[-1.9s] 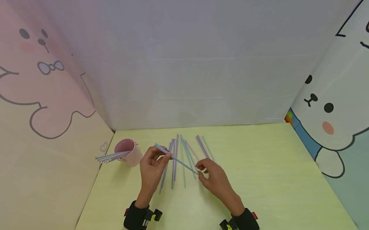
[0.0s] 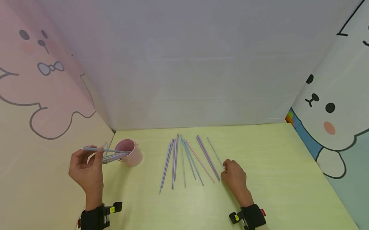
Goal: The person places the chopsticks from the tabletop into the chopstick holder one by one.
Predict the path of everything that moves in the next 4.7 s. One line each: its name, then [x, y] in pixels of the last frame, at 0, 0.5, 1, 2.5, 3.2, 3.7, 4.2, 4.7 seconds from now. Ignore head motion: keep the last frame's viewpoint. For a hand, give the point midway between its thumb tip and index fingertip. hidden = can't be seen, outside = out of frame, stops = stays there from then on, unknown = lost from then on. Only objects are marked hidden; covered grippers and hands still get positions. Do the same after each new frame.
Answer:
blue chopstick: [108, 150] [114, 155] [114, 155] [114, 155] [114, 155] [114, 155] [114, 155] hidden
pale green chopstick: [217, 155] [219, 156] [220, 156] [192, 152] [184, 161] [183, 163] [169, 155] [147, 151]
left hand: [96, 150] [95, 150] [102, 150] [165, 153] [173, 154] [172, 155] [159, 152] [138, 149]
right hand: [224, 169] [227, 171] [227, 171] [202, 168] [194, 171] [191, 172] [205, 165] [213, 165]

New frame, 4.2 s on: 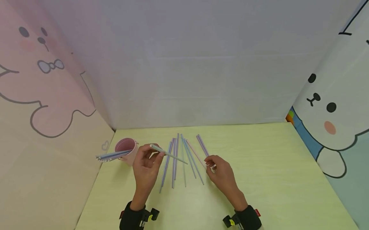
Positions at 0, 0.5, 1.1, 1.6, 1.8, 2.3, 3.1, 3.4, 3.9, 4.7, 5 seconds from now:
pale green chopstick: [169, 155] [147, 151] [109, 145] [103, 147] [106, 147] [112, 151] [116, 153] [116, 153] hidden hidden hidden
purple chopstick: [208, 153] [208, 153] [208, 153] [211, 155] [214, 154] [216, 156] [216, 153] [214, 150] [209, 145] [195, 143] [187, 148]
left hand: [160, 151] [138, 148] [98, 144] [88, 148] [92, 148] [97, 150] [100, 149] [109, 147] unknown
right hand: [205, 164] [214, 164] [215, 164] [219, 166] [221, 166] [223, 169] [224, 171] [223, 168] [218, 164] [206, 162] [198, 163]

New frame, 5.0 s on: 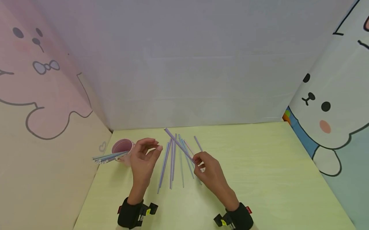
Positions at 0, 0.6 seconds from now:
purple chopstick: [182, 148] [176, 154]

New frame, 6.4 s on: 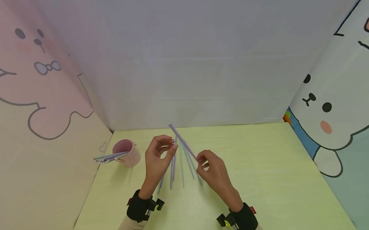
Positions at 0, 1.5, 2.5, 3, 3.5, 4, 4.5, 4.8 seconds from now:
purple chopstick: hidden [138, 144] [100, 150] [109, 155] [112, 157] hidden hidden hidden
pink chopstick: hidden [197, 161] [198, 161] [201, 160] [203, 157] [203, 153] [200, 149] [199, 147]

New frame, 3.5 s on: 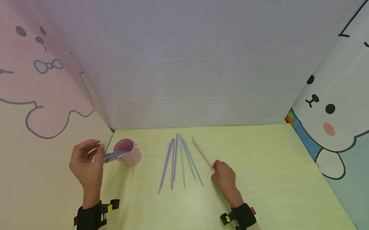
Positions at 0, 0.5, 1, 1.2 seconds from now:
pink chopstick: [205, 157] [204, 153] [202, 148] [201, 146]
left hand: [98, 144] [119, 141] [129, 143] [133, 143]
right hand: [215, 171] [214, 169] [212, 166] [211, 164]

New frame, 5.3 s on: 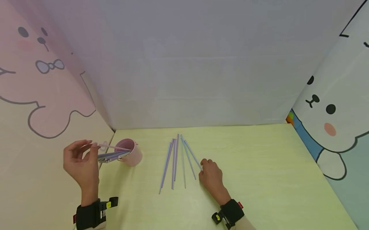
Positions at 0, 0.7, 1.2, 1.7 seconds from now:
left hand: [89, 142] [102, 142] [124, 140] unknown
right hand: [202, 168] [208, 173] [207, 169] unknown

